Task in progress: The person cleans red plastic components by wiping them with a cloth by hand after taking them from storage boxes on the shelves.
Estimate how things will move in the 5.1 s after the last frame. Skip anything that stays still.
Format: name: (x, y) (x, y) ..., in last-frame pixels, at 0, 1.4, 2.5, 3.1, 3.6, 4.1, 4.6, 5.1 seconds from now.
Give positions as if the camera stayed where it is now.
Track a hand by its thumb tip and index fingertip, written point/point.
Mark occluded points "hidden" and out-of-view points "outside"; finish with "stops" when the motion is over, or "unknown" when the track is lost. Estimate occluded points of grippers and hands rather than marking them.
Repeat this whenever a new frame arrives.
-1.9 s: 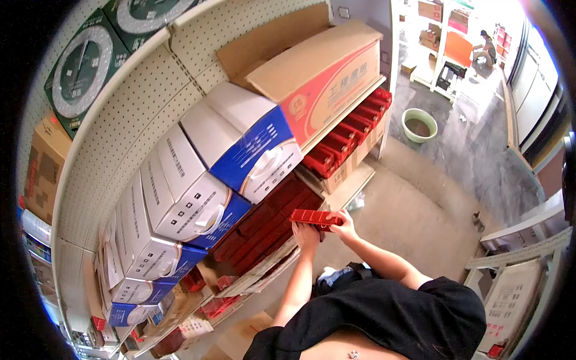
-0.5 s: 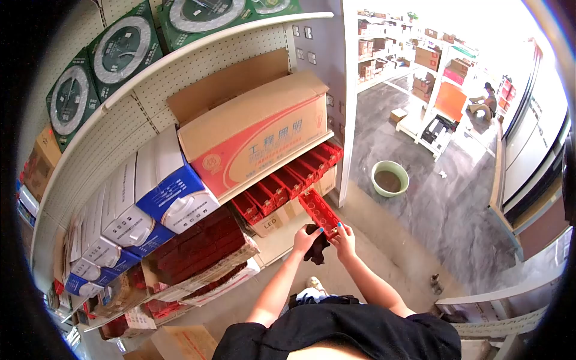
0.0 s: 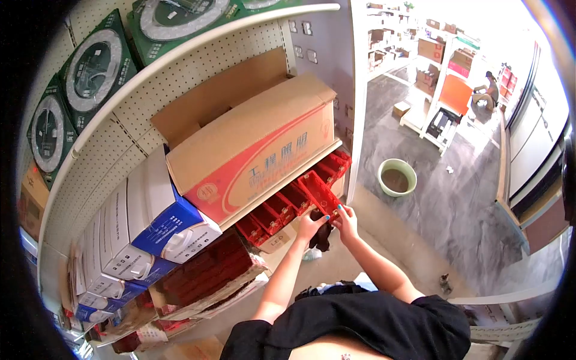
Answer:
long red plastic junction box: (320, 193) (363, 162) (351, 163) (343, 163) (338, 161) (335, 162) (329, 167) (329, 167)
dark brown cloth: (321, 234) (372, 186) (361, 185) (352, 184) (351, 189) (350, 185) (352, 182) (358, 209)
left hand: (329, 215)/(322, 206) (373, 180)/(360, 161) (353, 171)/(339, 161) (343, 169)/(336, 172) (343, 173)/(331, 171) (342, 172)/(332, 172) (345, 171)/(338, 175) (356, 209)/(351, 203)
right hand: (340, 207)/(340, 207) (383, 168)/(383, 168) (370, 166)/(368, 164) (360, 165)/(357, 161) (351, 161)/(350, 157) (346, 156)/(343, 154) (358, 176)/(355, 169) (360, 212)/(357, 206)

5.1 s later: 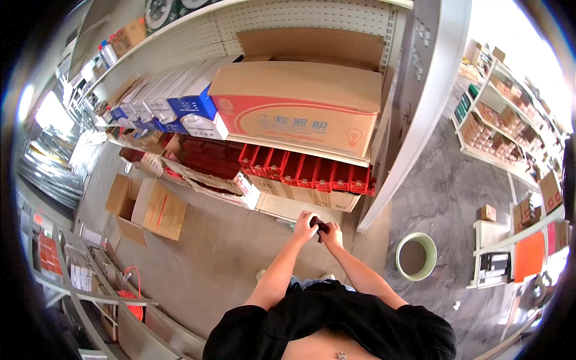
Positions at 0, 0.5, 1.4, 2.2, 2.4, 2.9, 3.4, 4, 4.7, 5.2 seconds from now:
dark brown cloth: (320, 227) (274, 243) (190, 255) (182, 201) (184, 196) (174, 188) (169, 183) (171, 185) (186, 178) (179, 179)
left hand: (316, 223)/(317, 216) (266, 239)/(262, 238) (178, 252)/(177, 248) (176, 196)/(173, 192) (177, 192)/(178, 188) (171, 178)/(174, 176) (169, 174)/(170, 173) (168, 172)/(168, 174) (185, 162)/(188, 168) (178, 167)/(182, 172)
right hand: (321, 232)/(325, 226) (278, 237)/(281, 233) (201, 253)/(204, 249) (187, 192)/(189, 196) (186, 190)/(187, 190) (178, 179)/(182, 176) (169, 178)/(175, 178) (179, 178)/(183, 181) (210, 172)/(203, 175) (207, 179)/(205, 180)

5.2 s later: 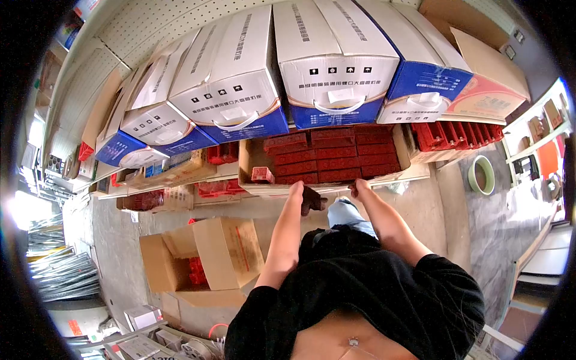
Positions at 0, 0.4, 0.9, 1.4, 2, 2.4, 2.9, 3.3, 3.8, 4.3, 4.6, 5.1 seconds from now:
dark brown cloth: (311, 200) (311, 213) (314, 222) (312, 213) (313, 218) stops
open cardboard carton of red parts: (322, 157) (324, 162) (324, 166) (324, 164) (322, 170) stops
long red plastic junction box: (333, 139) (333, 139) (333, 139) (333, 139) (335, 156) (335, 158) (335, 159) (336, 186) (338, 196) stops
long red plastic junction box: hidden (335, 140) (335, 140) (335, 140) (335, 140) (335, 140) (335, 140) (335, 140) (335, 140) (335, 140) (336, 141) (335, 174)
left hand: (304, 183)/(307, 188) (309, 197)/(313, 200) (304, 204)/(304, 206) (303, 197)/(308, 201) (306, 203)/(312, 213) (304, 204)/(309, 209) (301, 205)/(307, 209) (304, 202)/(311, 208) (302, 208)/(319, 219) (305, 201)/(312, 208) (302, 201)/(315, 213) (305, 204)/(313, 215)
right hand: (355, 180)/(352, 181) (355, 194)/(351, 197) (357, 201)/(353, 205) (344, 174)/(340, 176) (343, 158)/(341, 161) (344, 162)/(342, 164) (343, 163)/(341, 165) (346, 187)/(344, 188) (345, 174)/(342, 178) (341, 142)/(340, 143) (342, 143)/(340, 144) (343, 175)/(343, 176)

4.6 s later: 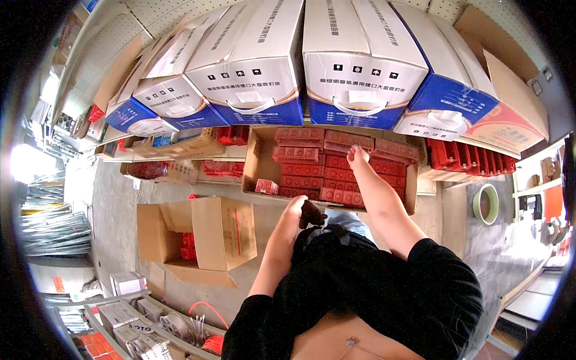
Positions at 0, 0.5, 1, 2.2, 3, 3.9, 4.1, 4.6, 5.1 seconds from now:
long red plastic junction box: (349, 142) (343, 175) (340, 185) stops
long red plastic junction box: hidden (347, 148) (347, 148) (346, 151) (344, 195) stops
long red plastic junction box: (395, 152) (395, 152) (395, 152) (395, 152) (395, 152) (396, 155) (395, 154) (394, 162) (389, 200)
left hand: (304, 197)/(315, 211) (307, 200)/(312, 213) (303, 199)/(307, 206) (304, 199)/(309, 206) (308, 192)/(312, 196) (308, 197)/(309, 200) (308, 198)/(311, 201) stops
right hand: (355, 145)/(353, 146) (350, 177)/(350, 179) (351, 181)/(350, 182) (353, 158)/(350, 159) (353, 198)/(350, 201) (384, 156)/(383, 158) (386, 153)/(385, 155) (386, 168)/(387, 168) (381, 201)/(381, 199)

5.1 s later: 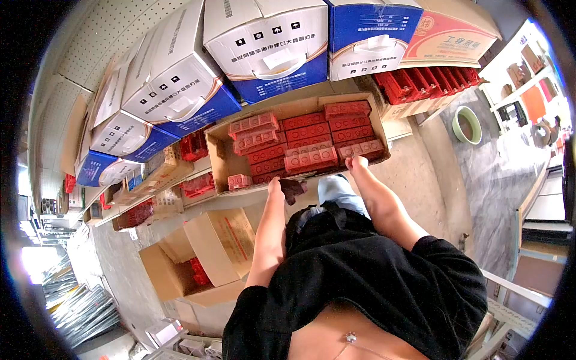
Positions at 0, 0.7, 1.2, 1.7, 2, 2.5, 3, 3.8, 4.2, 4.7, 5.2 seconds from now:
open cardboard carton of red parts: (297, 142) (295, 143) (295, 145) (295, 144) (296, 146) (297, 147) (295, 143) (292, 142) (285, 143) (286, 144) (290, 145)
long red plastic junction box: (347, 110) (347, 110) (347, 109) (344, 117) (344, 118) (345, 118) (345, 113) (354, 143) stops
long red plastic junction box: (253, 125) (253, 125) (253, 125) (253, 125) (253, 125) (253, 125) (253, 125) (253, 125) (250, 125) (251, 127) (260, 152)
right hand: (353, 154)/(352, 152) (347, 125)/(344, 124) (348, 111)/(348, 109) (345, 119)/(344, 120) (341, 116)/(340, 118) (341, 112)/(340, 115) (346, 116)/(348, 119) (325, 130)/(323, 135) (273, 120)/(270, 126) (271, 125)/(269, 126) (279, 148)/(279, 152)

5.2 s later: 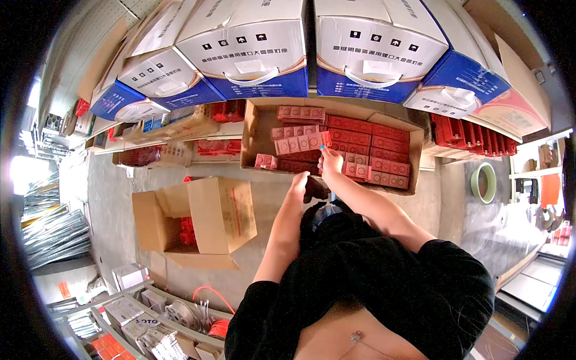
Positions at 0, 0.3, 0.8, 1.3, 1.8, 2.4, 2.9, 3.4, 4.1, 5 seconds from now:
long red plastic junction box: (302, 143) (302, 155) (303, 154) (361, 147) (397, 168) (390, 175) stops
long red plastic junction box: (294, 132) (294, 132) (294, 132) (294, 132) (294, 132) (294, 132) (294, 132) (295, 132) (295, 126) (339, 127)
left hand: (309, 172)/(312, 180) (307, 170)/(310, 177) (308, 173)/(313, 180) (315, 184)/(321, 194) (309, 166)/(318, 174) (310, 166)/(319, 177) (305, 170)/(314, 179) (299, 172)/(308, 182) (295, 169)/(304, 178) (304, 162)/(315, 172)
right hand: (323, 146)/(321, 150) (316, 159)/(318, 161) (324, 156)/(324, 159) (384, 162)/(380, 161) (415, 184)/(415, 185) (418, 188)/(419, 189) (333, 142)/(330, 145) (312, 135)/(312, 136) (316, 128)/(315, 129) (363, 135)/(361, 137)

